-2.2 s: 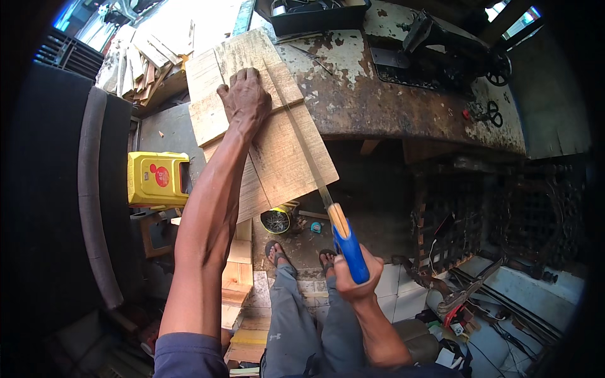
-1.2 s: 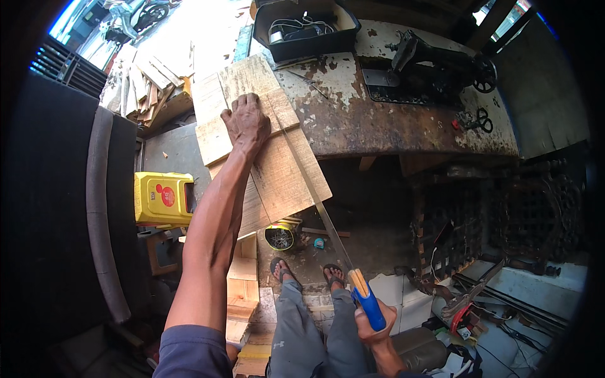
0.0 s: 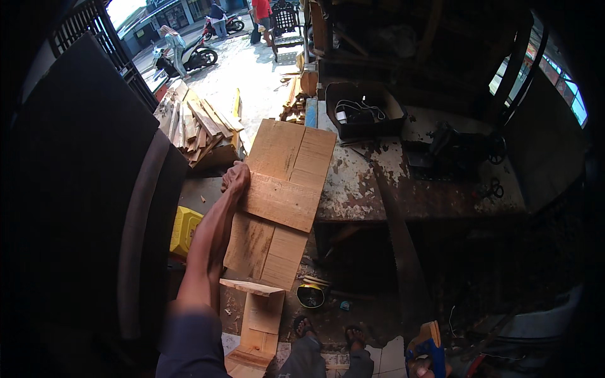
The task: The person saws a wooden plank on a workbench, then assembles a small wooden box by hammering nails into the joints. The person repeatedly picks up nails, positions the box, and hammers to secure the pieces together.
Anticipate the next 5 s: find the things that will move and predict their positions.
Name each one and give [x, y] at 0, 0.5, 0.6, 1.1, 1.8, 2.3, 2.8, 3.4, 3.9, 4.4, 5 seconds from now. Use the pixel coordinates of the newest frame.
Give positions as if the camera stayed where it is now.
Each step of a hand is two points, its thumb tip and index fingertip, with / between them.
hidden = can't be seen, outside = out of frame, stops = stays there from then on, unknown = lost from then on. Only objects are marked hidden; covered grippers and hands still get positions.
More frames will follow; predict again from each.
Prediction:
hand saw with blue handle: [408, 274] [328, 250] [326, 247] [340, 254] [329, 238] [343, 264] [346, 269] [345, 277] [337, 260] [337, 247] [327, 226]
wooden plank panel with cross batten: [280, 200] [316, 192] [320, 190] [324, 191] [324, 192] [330, 192] stops
left hand: [234, 159]/[235, 174] [258, 176]/[265, 194] [261, 177]/[268, 196] [266, 177]/[273, 193] [266, 172]/[273, 189] [269, 169]/[276, 186] [268, 169]/[276, 187] [267, 168]/[272, 185] [264, 168]/[270, 184] [269, 166]/[275, 183] [271, 168]/[280, 185]
right hand: [408, 346]/[412, 333] [353, 305]/[361, 304] [355, 301]/[361, 301] [373, 311]/[375, 311] [356, 294]/[362, 297] [370, 312]/[374, 316] [371, 323]/[375, 324] [373, 333]/[376, 335] [366, 318]/[370, 321] [364, 309]/[366, 311] [351, 279]/[355, 282]

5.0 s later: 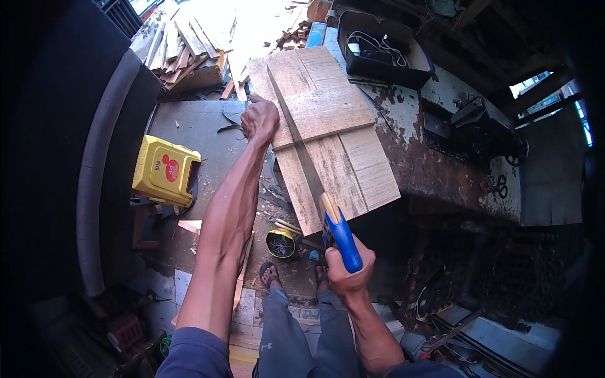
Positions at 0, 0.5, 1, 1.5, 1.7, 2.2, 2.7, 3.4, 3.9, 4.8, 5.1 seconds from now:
hand saw with blue handle: [315, 180] [330, 224] [318, 175] [336, 226] [331, 216] [326, 201] [331, 220] [329, 200] [327, 190] [323, 175] [339, 217]
wooden plank panel with cross batten: [321, 128] [329, 128] [325, 125] [331, 125] [327, 118] [326, 122] [328, 119] [325, 119] [329, 119] [328, 120] [334, 127]
right hand: [335, 255]/[338, 260] [344, 292]/[345, 292] [341, 251]/[341, 252] [355, 297]/[352, 283] [354, 300]/[353, 296] [344, 283]/[349, 288] [351, 308]/[353, 307] [348, 275]/[350, 279] [348, 267]/[345, 263] [353, 268]/[352, 271] [353, 271]/[353, 273]

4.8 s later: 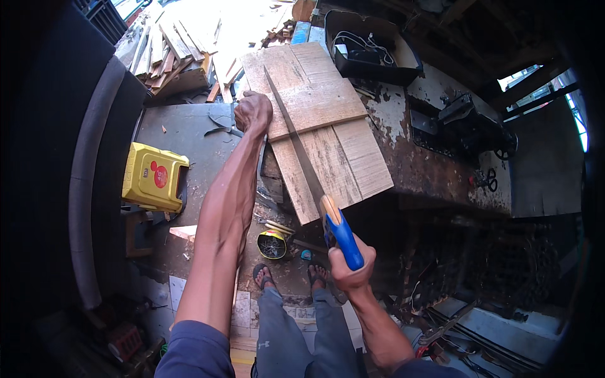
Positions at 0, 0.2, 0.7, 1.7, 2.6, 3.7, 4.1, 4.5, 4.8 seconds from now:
hand saw with blue handle: [312, 178] [330, 218] [317, 181] [319, 207] [315, 210] [359, 269] [400, 264] [385, 223] [372, 210]
wooden plank panel with cross batten: [316, 120] [322, 127] [320, 121] [320, 123] [315, 119] [318, 117] [263, 150] [293, 152] [281, 154]
left hand: [246, 89]/[256, 108] [249, 90]/[258, 109] [250, 88]/[259, 107] [256, 84]/[261, 104] [252, 82]/[255, 99] [253, 81]/[255, 102] [194, 148]/[207, 164] [288, 194]/[283, 202] [247, 134]/[231, 146]
right hand: [345, 269]/[345, 271] [346, 271]/[346, 273] [343, 263]/[342, 264] [344, 289]/[341, 277] [339, 299]/[340, 298] [391, 352]/[389, 338] [413, 346]/[407, 335] [391, 305]/[392, 306] [378, 291]/[379, 293]

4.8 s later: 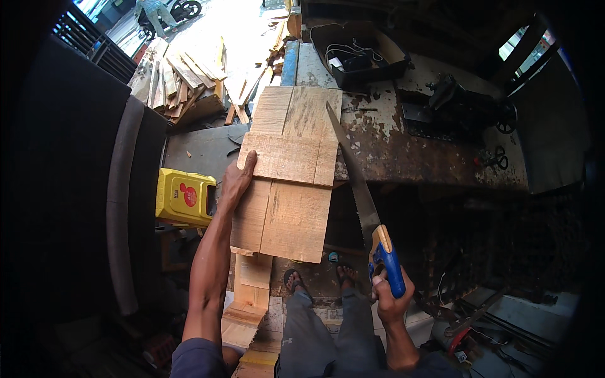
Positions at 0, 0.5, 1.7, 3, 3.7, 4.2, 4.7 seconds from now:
hand saw with blue handle: [366, 203] [356, 206] [351, 204] [347, 233] [346, 232] [353, 201] [346, 225]
wooden plank panel with cross batten: [288, 165] [301, 163] [304, 164] [301, 164] [301, 158] stops
left hand: [255, 152]/[246, 164] [268, 160]/[257, 173] [313, 141]/[308, 128] [306, 138]/[304, 125] [306, 134]/[305, 121] [313, 133]/[311, 119] [307, 129]/[306, 115]
right hand: [378, 278]/[381, 281] [358, 283]/[360, 278] [356, 277]/[357, 275] [357, 315]/[359, 316] [356, 294]/[355, 291] [355, 262]/[353, 259] [354, 308]/[352, 299]

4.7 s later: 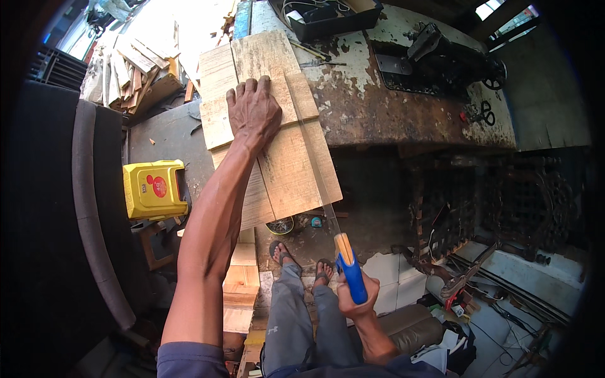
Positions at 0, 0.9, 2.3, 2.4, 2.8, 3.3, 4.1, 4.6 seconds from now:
hand saw with blue handle: [326, 198] [331, 223] [317, 173] [321, 186] [330, 211] [315, 180] [321, 205] [344, 227]
wooden plank panel with cross batten: [265, 123] [266, 122] [264, 113] [258, 115] [262, 112] [259, 112] [254, 113] [252, 108]
left hand: [268, 93]/[266, 77] [266, 87]/[265, 74] [263, 81]/[259, 71] [260, 81]/[257, 72] [264, 82]/[261, 69] [260, 84]/[257, 73] [259, 81]/[258, 66] [254, 73]/[250, 61]
right hand: [347, 290]/[343, 281] [348, 309]/[346, 300] [339, 263]/[337, 261] [341, 275]/[340, 274] [348, 288]/[344, 279] [339, 276]/[337, 272] [337, 294]/[336, 288] [359, 312]/[360, 308]

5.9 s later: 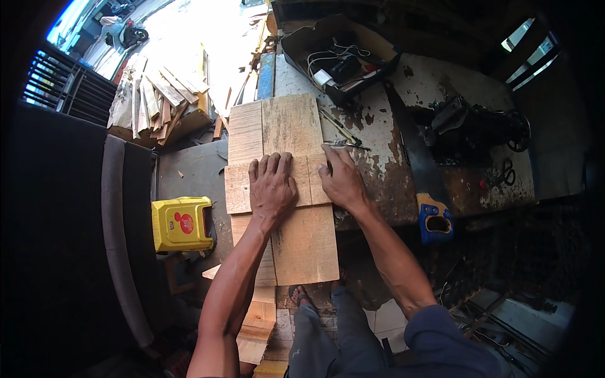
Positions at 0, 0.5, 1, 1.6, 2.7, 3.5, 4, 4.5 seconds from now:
wooden plank panel with cross batten: [281, 184] [282, 189] [273, 192] [230, 341] [280, 295] stops
left hand: [287, 178]/[285, 153] [297, 183]/[292, 158] [294, 219]/[290, 162] [253, 350]/[218, 342] [293, 295]/[272, 296] [295, 294]/[277, 294] stops
right hand: [323, 169]/[326, 154] [321, 161]/[328, 155] [359, 218]/[362, 203] [324, 308]/[323, 302] [349, 236]/[343, 226] [299, 259]/[298, 256] [305, 259]/[301, 256] [297, 264]/[295, 261]

